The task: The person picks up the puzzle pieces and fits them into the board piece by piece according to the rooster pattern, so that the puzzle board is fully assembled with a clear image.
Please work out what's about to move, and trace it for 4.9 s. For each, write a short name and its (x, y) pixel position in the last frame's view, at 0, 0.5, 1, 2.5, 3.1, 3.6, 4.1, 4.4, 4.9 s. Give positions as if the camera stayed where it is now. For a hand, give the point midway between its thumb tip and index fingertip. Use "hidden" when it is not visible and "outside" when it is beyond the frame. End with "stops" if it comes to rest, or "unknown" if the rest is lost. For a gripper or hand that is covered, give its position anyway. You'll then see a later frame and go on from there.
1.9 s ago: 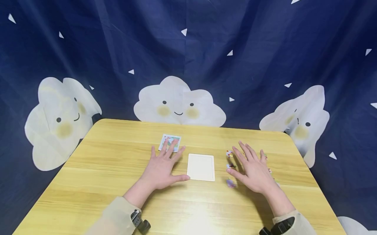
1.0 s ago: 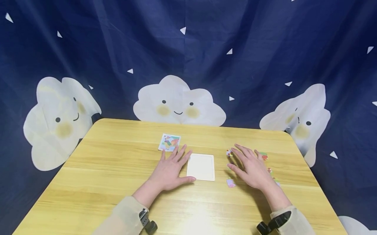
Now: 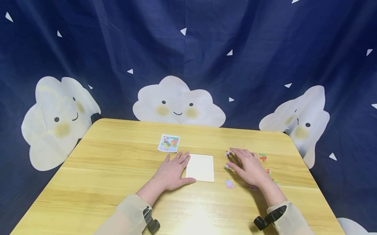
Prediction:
puzzle piece with rooster head: (229, 153) (229, 153) (229, 154) (220, 156) (211, 155) (206, 156) (199, 158) (197, 159) (194, 160)
right hand: (228, 156) (226, 155) (227, 155) (221, 157) (211, 157) (207, 158) (199, 160) (196, 160) (194, 161)

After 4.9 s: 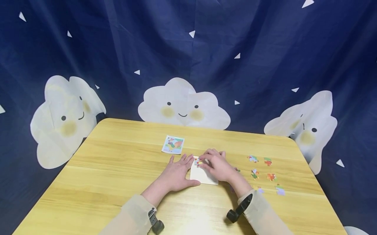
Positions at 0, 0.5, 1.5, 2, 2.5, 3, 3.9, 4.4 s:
right hand: (198, 163) (197, 163) (197, 164) (198, 163) (214, 158) (227, 156) (246, 157) (250, 157)

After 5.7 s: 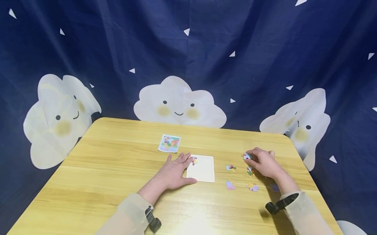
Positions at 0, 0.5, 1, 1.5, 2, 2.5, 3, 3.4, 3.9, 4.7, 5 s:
light blue puzzle piece: (247, 157) (240, 155) (227, 155) (215, 157) (207, 159) (202, 159) stops
right hand: (245, 157) (237, 156) (224, 156) (213, 159) (203, 160) (199, 160) stops

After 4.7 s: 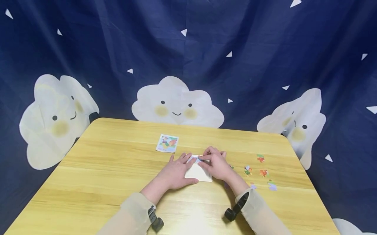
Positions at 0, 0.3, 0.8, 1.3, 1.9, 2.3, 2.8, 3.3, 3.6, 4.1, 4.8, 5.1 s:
green and red puzzle piece: (260, 158) (260, 158) (260, 158) (260, 158) (260, 158) (260, 157) (260, 157) (261, 158) (261, 158) (257, 156) (244, 157) (235, 158)
right hand: (197, 161) (198, 161) (206, 159) (225, 160) (250, 157) (257, 157) (258, 156) (259, 158) (259, 158) (258, 156) (243, 157) (235, 158)

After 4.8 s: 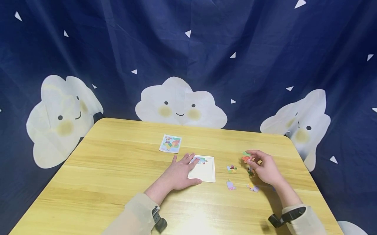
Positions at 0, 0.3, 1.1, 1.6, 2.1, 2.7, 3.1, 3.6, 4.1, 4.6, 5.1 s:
green and red puzzle piece: (247, 157) (239, 159) (222, 159) (214, 159) (210, 162) stops
right hand: (246, 158) (238, 159) (221, 159) (213, 160) (209, 162) stops

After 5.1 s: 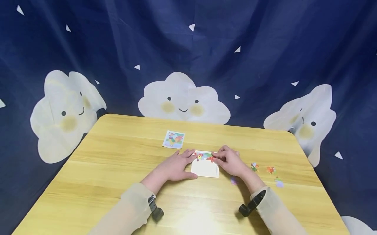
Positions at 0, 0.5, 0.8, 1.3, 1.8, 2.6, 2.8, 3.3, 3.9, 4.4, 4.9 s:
blue, yellow and green puzzle piece: hidden hidden (234, 164) (234, 164) (235, 165) (234, 165) (233, 165) (228, 164) (214, 165) (205, 164) (199, 165)
right hand: (212, 158) (220, 154) (228, 159) (233, 166) (234, 167) (233, 168) (231, 167) (227, 166) (214, 165) (204, 165) (197, 166)

